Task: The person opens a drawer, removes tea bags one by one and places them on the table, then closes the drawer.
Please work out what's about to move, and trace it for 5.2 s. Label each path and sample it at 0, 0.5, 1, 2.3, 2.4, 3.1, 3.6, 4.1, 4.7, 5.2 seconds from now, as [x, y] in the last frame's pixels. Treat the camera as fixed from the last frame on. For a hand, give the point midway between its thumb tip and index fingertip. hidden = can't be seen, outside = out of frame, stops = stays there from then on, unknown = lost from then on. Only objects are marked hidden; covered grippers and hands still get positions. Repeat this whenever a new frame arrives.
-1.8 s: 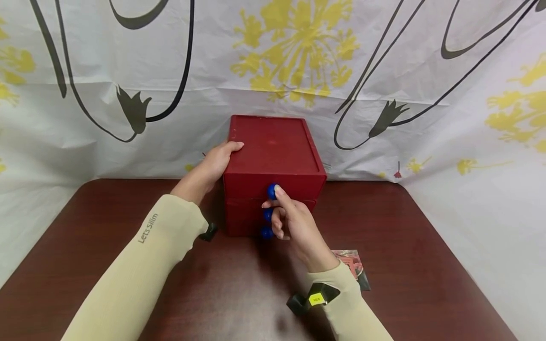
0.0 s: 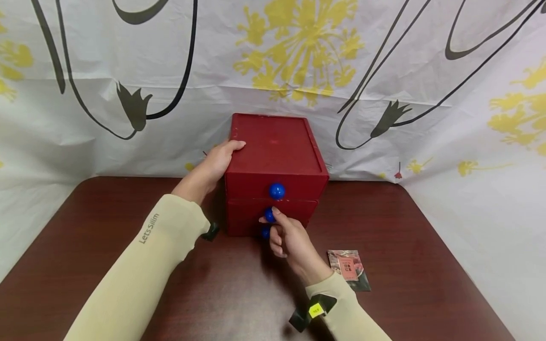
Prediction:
red drawer with blue knob: [270, 208] [270, 213] [270, 221] [274, 248] [274, 251] [275, 255] stops
right hand: [271, 216] [272, 222] [272, 231] [273, 259] [272, 262] [289, 275] [307, 255] [292, 220] [290, 224] [291, 227]

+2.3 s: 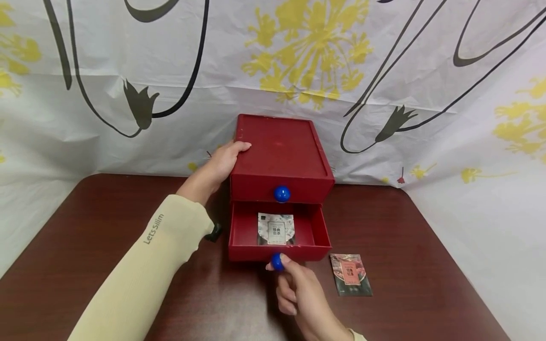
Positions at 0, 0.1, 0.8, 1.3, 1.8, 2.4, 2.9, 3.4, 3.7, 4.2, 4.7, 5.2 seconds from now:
white and black tea bag packet: [276, 231] [276, 231] [276, 231] [276, 231] [276, 231] [273, 235] [272, 235] [272, 237] [271, 237] [268, 235] [277, 232] [323, 239]
right hand: [277, 262] [276, 265] [293, 278] [312, 258] [297, 223] [294, 227] [295, 229] [293, 232] [288, 232] [286, 228] [306, 225] [351, 226]

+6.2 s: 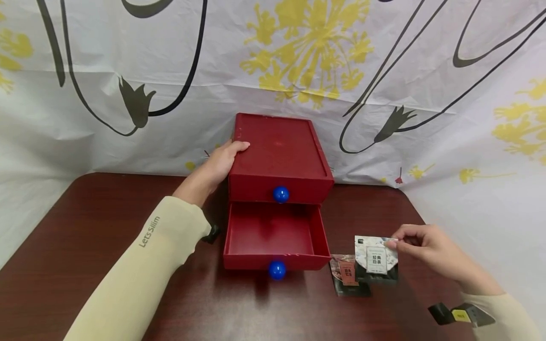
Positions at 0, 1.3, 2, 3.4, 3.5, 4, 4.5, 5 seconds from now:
red drawer with blue knob: [276, 260] [276, 260] [276, 260] [277, 258] [276, 258] [276, 256] [276, 253] [275, 225]
white and black tea bag packet: [376, 259] [378, 272] stops
right hand: [397, 248] [390, 265] [365, 265] [273, 270] [274, 271] [275, 268] [273, 263] [275, 236]

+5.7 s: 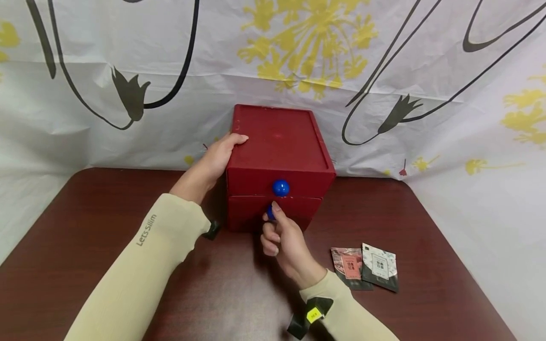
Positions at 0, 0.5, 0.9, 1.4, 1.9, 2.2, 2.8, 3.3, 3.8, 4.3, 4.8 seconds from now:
red drawer with blue knob: [257, 224] [257, 224] [257, 224] [257, 224] [257, 224] [257, 224] [257, 224] [268, 225] [269, 228] [269, 237] [269, 251]
right hand: [274, 212] [276, 215] [270, 227] [274, 219] [273, 219] [271, 223] [273, 235] [269, 230] [269, 233] [268, 246] [267, 262]

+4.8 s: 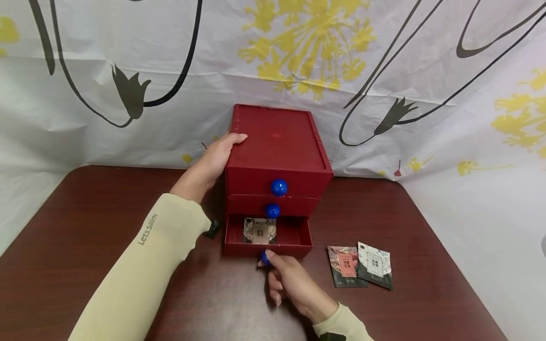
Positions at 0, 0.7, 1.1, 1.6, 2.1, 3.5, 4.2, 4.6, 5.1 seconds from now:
red drawer with blue knob: [268, 249] [269, 268] stops
beige and black tea bag packet: [260, 232] [260, 232] [260, 232] [260, 232] [260, 232] [258, 248] [255, 247] [274, 245] [334, 238]
right hand: [266, 260] [267, 280] [266, 283] [280, 288] [284, 241] [277, 243] [275, 242] [300, 241] [362, 234]

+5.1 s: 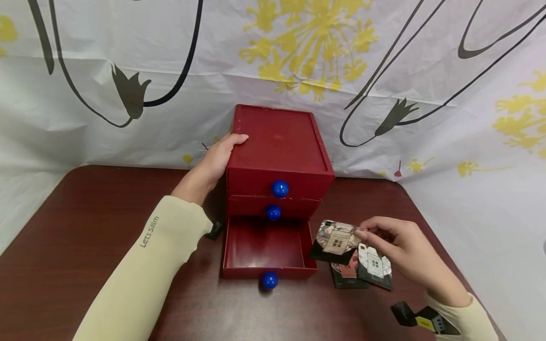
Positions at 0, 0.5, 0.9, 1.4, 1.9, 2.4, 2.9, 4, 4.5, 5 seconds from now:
beige and black tea bag packet: [336, 242] [361, 220] [361, 222] [352, 234] stops
right hand: [363, 235] [386, 215] [381, 216] [369, 226] [368, 227] [366, 228] [368, 227] [326, 281] [285, 319] [269, 294]

